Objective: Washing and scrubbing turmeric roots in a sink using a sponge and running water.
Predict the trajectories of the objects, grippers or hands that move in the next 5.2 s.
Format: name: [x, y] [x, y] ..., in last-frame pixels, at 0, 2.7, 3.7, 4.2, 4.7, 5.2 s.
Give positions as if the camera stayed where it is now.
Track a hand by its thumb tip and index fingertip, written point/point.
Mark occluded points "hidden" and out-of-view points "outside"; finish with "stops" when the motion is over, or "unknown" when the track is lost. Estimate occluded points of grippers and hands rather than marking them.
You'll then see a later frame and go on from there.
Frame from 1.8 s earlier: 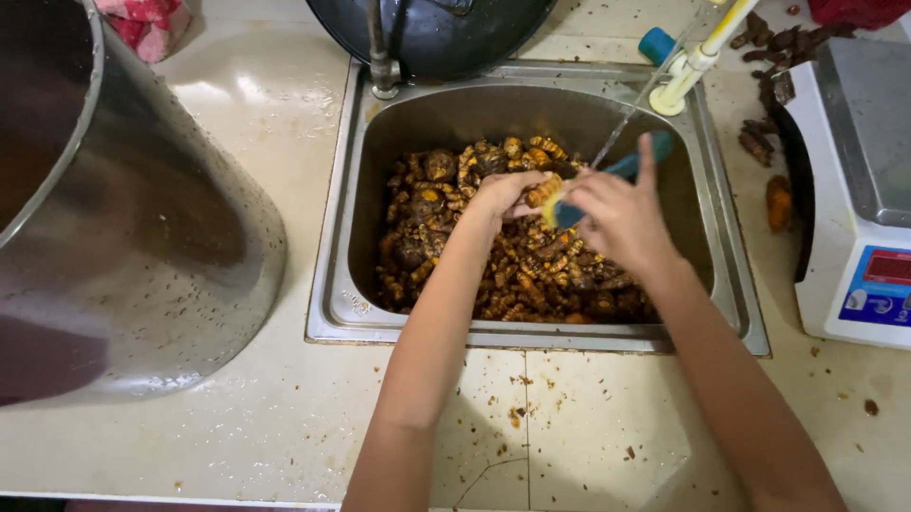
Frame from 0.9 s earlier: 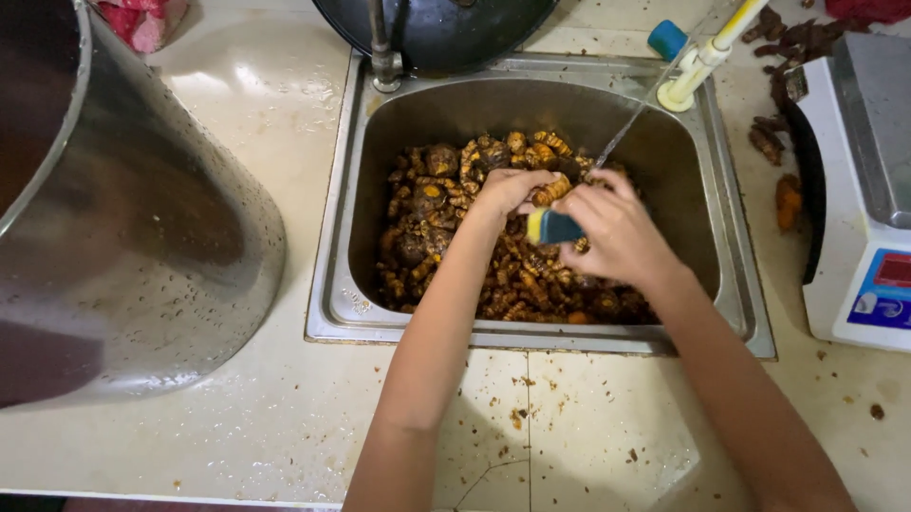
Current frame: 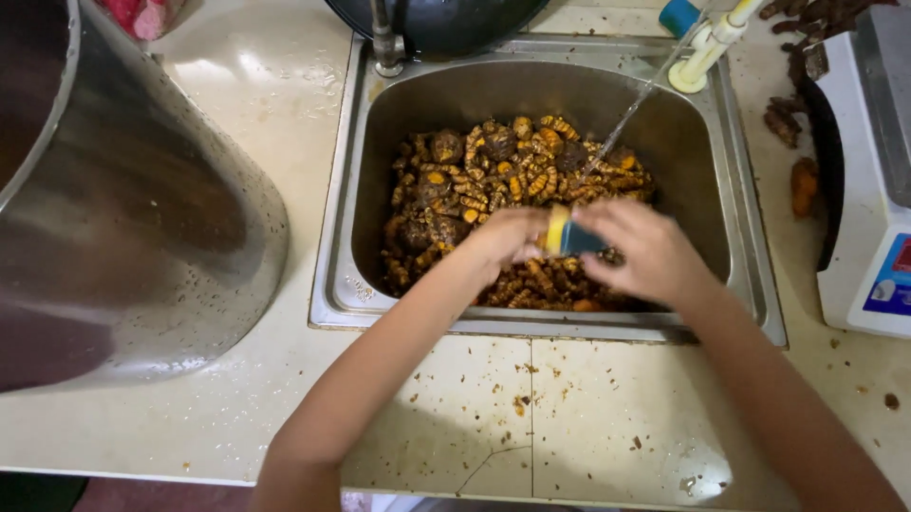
blue scrub brush with yellow bristles: [578, 236] [619, 171] [607, 158] [625, 137] [611, 134] [601, 148]
left hand: [554, 220]/[553, 219] [112, 149]/[199, 159] [551, 192]/[550, 178] [585, 194]/[593, 165] [583, 145]/[574, 151] [562, 144]/[556, 138]
right hand: [585, 253]/[578, 227] [636, 130]/[627, 122] [585, 163]/[615, 117] [602, 150]/[640, 100] [599, 142]/[628, 98] [584, 175]/[597, 127]

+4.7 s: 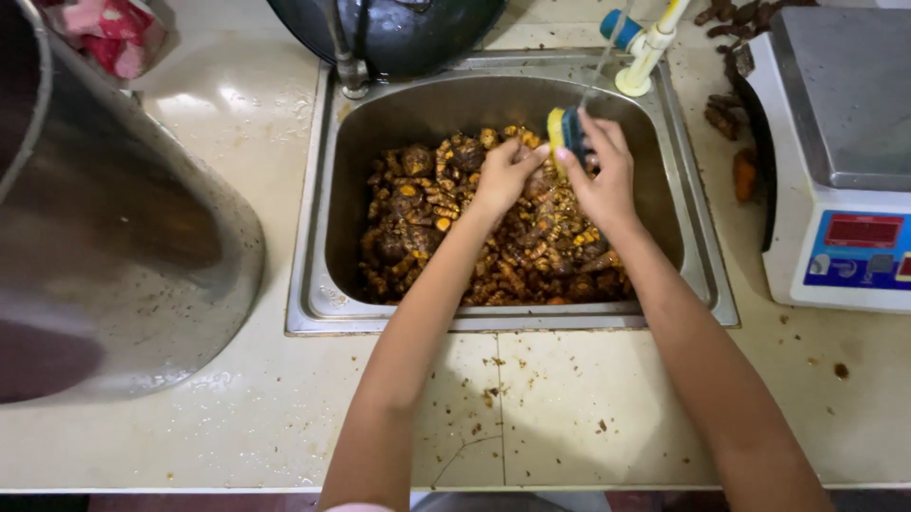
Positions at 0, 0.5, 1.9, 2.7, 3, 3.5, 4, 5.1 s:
blue scrub brush with yellow bristles: [568, 142] [560, 156] [555, 171] [548, 174] [538, 196] [548, 174] [540, 176] [537, 167]
slender turmeric root: [530, 154] [517, 151] [500, 178] [503, 170] [489, 184] [504, 177] [504, 165] [512, 167]
left hand: [548, 155]/[540, 161] [525, 154]/[521, 150] [508, 164]/[508, 162] [507, 161]/[504, 151] [503, 165]/[502, 153] [510, 171]/[508, 161] [500, 163]/[502, 149] [509, 165]/[510, 152]
right hand: [558, 150]/[580, 108] [547, 183]/[553, 137] [528, 185]/[528, 141] [527, 189]/[527, 146] [507, 213]/[498, 169] [524, 192]/[527, 141] [520, 198]/[522, 150] [527, 185]/[527, 147]

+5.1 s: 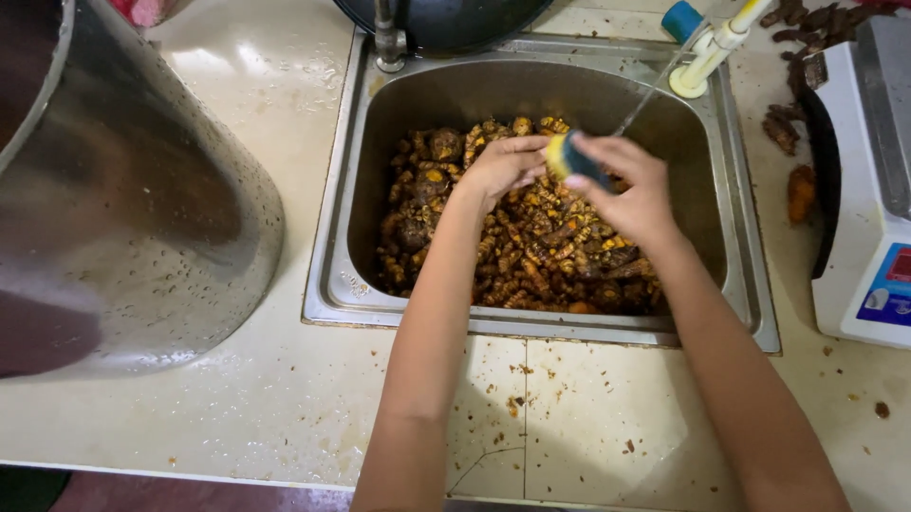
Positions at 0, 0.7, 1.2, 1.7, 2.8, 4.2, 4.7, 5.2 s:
blue scrub brush with yellow bristles: [581, 164] [578, 177] [607, 146] [638, 137] [617, 148] [598, 147] [608, 148] [596, 160]
slender turmeric root: [547, 159] [561, 138] [559, 146] [562, 137] [569, 137] [551, 171] [560, 165] [558, 158]
left hand: [545, 157]/[546, 143] [544, 153]/[556, 133] [553, 154]/[557, 144] [556, 150]/[554, 132] [562, 151]/[562, 137] [547, 173]/[553, 157] [555, 168]/[557, 154] [562, 157]/[558, 140]
right hand: [566, 182]/[573, 141] [553, 194]/[554, 163] [589, 157]/[602, 120] [621, 146]/[644, 110] [594, 159]/[608, 123] [583, 180]/[568, 155] [590, 188]/[581, 158] [574, 183]/[589, 132]

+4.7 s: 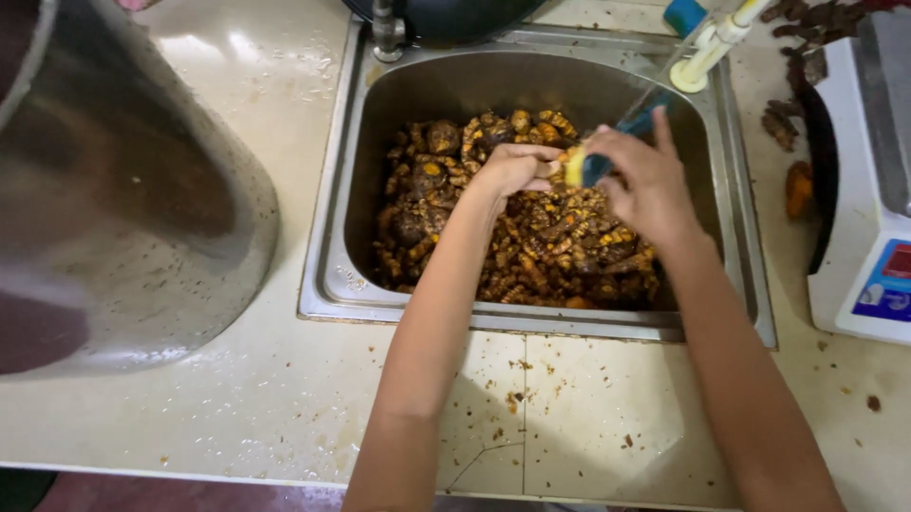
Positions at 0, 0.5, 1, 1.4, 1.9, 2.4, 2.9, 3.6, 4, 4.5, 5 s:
blue scrub brush with yellow bristles: [612, 145] [600, 158] [597, 153] [603, 164] [623, 147] [617, 138] [595, 164] [597, 143] [602, 145] [603, 147] [612, 140]
slender turmeric root: [562, 162] [560, 155] [585, 129] [587, 129] [572, 139] [573, 113] [573, 147] [569, 152] [543, 164] stops
left hand: [557, 165]/[559, 151] [564, 154]/[561, 137] [580, 145]/[581, 115] [589, 160]/[583, 125] [574, 155]/[566, 134] [575, 112]/[575, 100] [585, 131]/[578, 123] [577, 152]/[576, 141] [555, 155]/[554, 156] [548, 161]/[556, 156] [554, 147]/[555, 146]
right hand: [592, 186]/[585, 155] [577, 180]/[594, 129] [598, 148]/[632, 109] [607, 149]/[632, 115] [618, 145]/[656, 103] [606, 163]/[632, 110] [588, 153]/[623, 100] [584, 171]/[613, 113] [568, 190]/[543, 177] [573, 175]/[552, 154] [571, 176]/[548, 164]

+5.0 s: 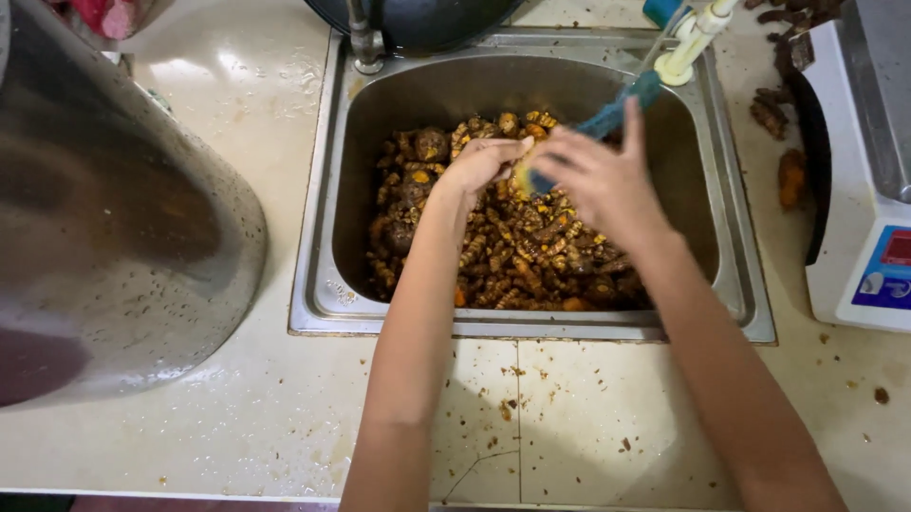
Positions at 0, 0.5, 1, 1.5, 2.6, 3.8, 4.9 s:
blue scrub brush with yellow bristles: [587, 137] [587, 140] [575, 146] [569, 162] [569, 162] [560, 171] [596, 146]
slender turmeric root: [521, 159] [522, 161] [535, 154] [541, 146] [521, 121] [533, 150] [549, 135]
left hand: [532, 147]/[534, 145] [531, 154]/[532, 150] [541, 145]/[546, 140] [547, 142]/[543, 132] [502, 109]/[504, 110] [534, 150]/[541, 130] [548, 134]/[541, 119]
right hand: [549, 175]/[524, 164] [555, 172]/[528, 162] [568, 171]/[572, 122] [545, 165]/[574, 115] [554, 179]/[577, 136] [544, 196]/[547, 145] [579, 160]/[593, 112]

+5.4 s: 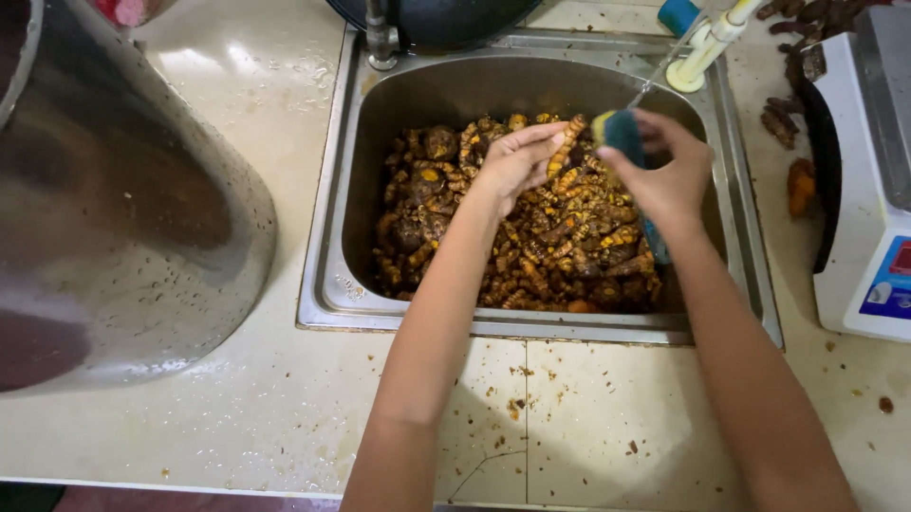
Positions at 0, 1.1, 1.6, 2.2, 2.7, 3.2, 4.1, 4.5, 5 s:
blue scrub brush with yellow bristles: [626, 159] [579, 185] [624, 180] [610, 148] [602, 151] [606, 149] [611, 156] [616, 145] [601, 162]
slender turmeric root: [565, 146] [550, 143] [581, 150] [569, 144] [573, 143] [586, 144] [583, 132] [581, 143] [557, 111]
left hand: [561, 141]/[560, 125] [549, 146]/[553, 131] [579, 160]/[590, 137] [566, 147]/[579, 130] [570, 147]/[579, 132] [578, 146]/[586, 149] [585, 147]/[586, 125] [589, 160]/[586, 151] [551, 106]/[549, 85]
right hand: [603, 158]/[632, 114] [553, 208]/[557, 159] [603, 152]/[630, 120] [586, 173]/[609, 130] [590, 172]/[611, 125] [595, 172]/[624, 127] [602, 153]/[627, 106] [606, 144]/[623, 116] [603, 142]/[633, 116]

